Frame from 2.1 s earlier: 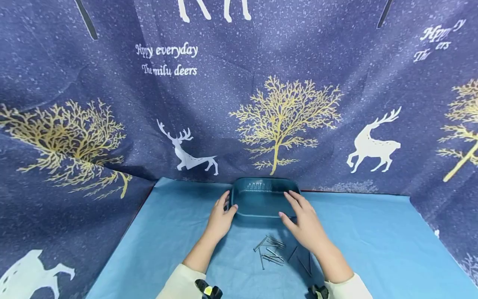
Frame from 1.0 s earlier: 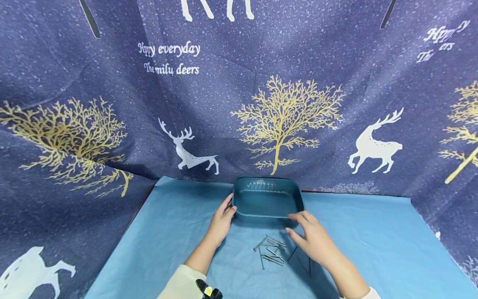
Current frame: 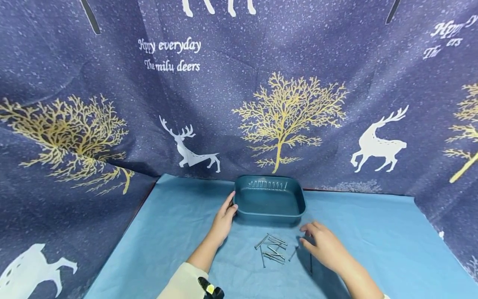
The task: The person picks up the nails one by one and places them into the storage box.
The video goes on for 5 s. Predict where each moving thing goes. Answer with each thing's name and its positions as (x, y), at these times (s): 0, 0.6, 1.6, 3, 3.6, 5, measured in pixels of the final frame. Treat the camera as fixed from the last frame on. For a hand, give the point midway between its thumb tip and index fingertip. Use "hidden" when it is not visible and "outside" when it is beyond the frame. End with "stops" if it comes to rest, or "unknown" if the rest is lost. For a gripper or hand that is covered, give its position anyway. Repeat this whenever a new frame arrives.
right hand: (300, 237) (305, 248) (309, 252) (306, 237) (304, 227) (296, 200)

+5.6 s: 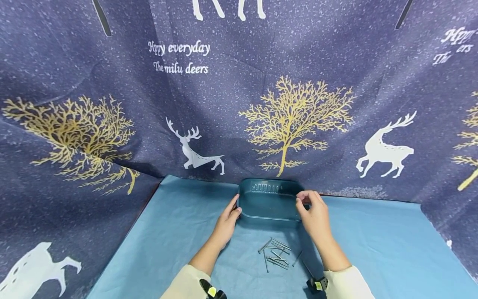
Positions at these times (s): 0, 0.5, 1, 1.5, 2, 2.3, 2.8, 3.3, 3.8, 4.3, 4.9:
right hand: (298, 199) (301, 198) (300, 202) (298, 212) (297, 220) (298, 226) (297, 236) (301, 253) (303, 263) stops

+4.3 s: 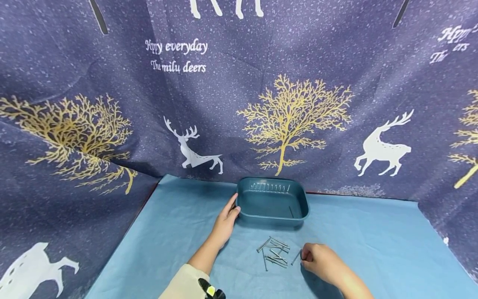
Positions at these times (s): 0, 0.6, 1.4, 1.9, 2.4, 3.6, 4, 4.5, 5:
long metal nail: hidden hidden hidden hidden (300, 248) (300, 229) (300, 223) (297, 214) (294, 210)
right hand: (302, 264) (302, 264) (304, 261) (302, 253) (301, 244) (302, 224) (301, 217) (300, 209) (295, 203)

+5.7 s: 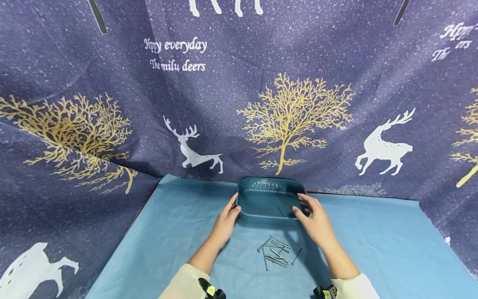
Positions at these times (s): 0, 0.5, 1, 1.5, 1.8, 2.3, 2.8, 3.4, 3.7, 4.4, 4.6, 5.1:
right hand: (295, 201) (295, 206) (294, 213) (290, 221) (288, 227) (283, 235) (282, 240) (281, 245) (282, 248) stops

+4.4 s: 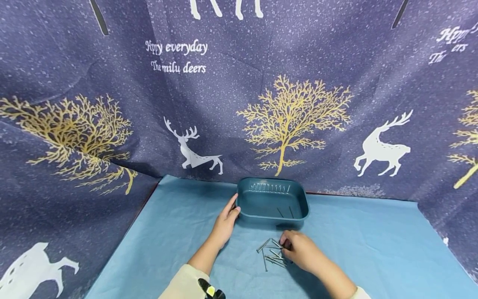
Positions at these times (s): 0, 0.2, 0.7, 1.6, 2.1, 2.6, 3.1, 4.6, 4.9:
long metal nail: (279, 243) (279, 244) (280, 244) (279, 243) (279, 241) (279, 239) (280, 237) (280, 222) (281, 219)
right hand: (281, 250) (282, 250) (283, 249) (282, 249) (282, 247) (282, 244) (284, 240) (283, 226) (284, 225)

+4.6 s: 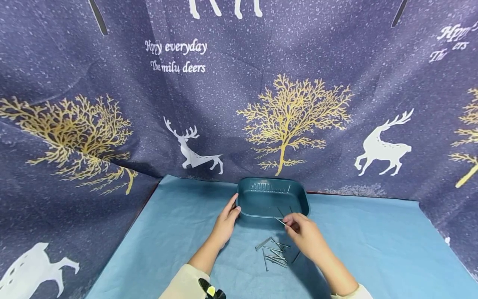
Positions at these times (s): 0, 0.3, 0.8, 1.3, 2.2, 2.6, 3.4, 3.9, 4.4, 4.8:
long metal nail: (281, 222) (281, 219) (281, 215) (281, 212) (280, 208) (280, 205) (270, 215) stops
right hand: (284, 226) (284, 224) (285, 221) (285, 219) (284, 213) (284, 210) (283, 207) (285, 207) (286, 211) (286, 215)

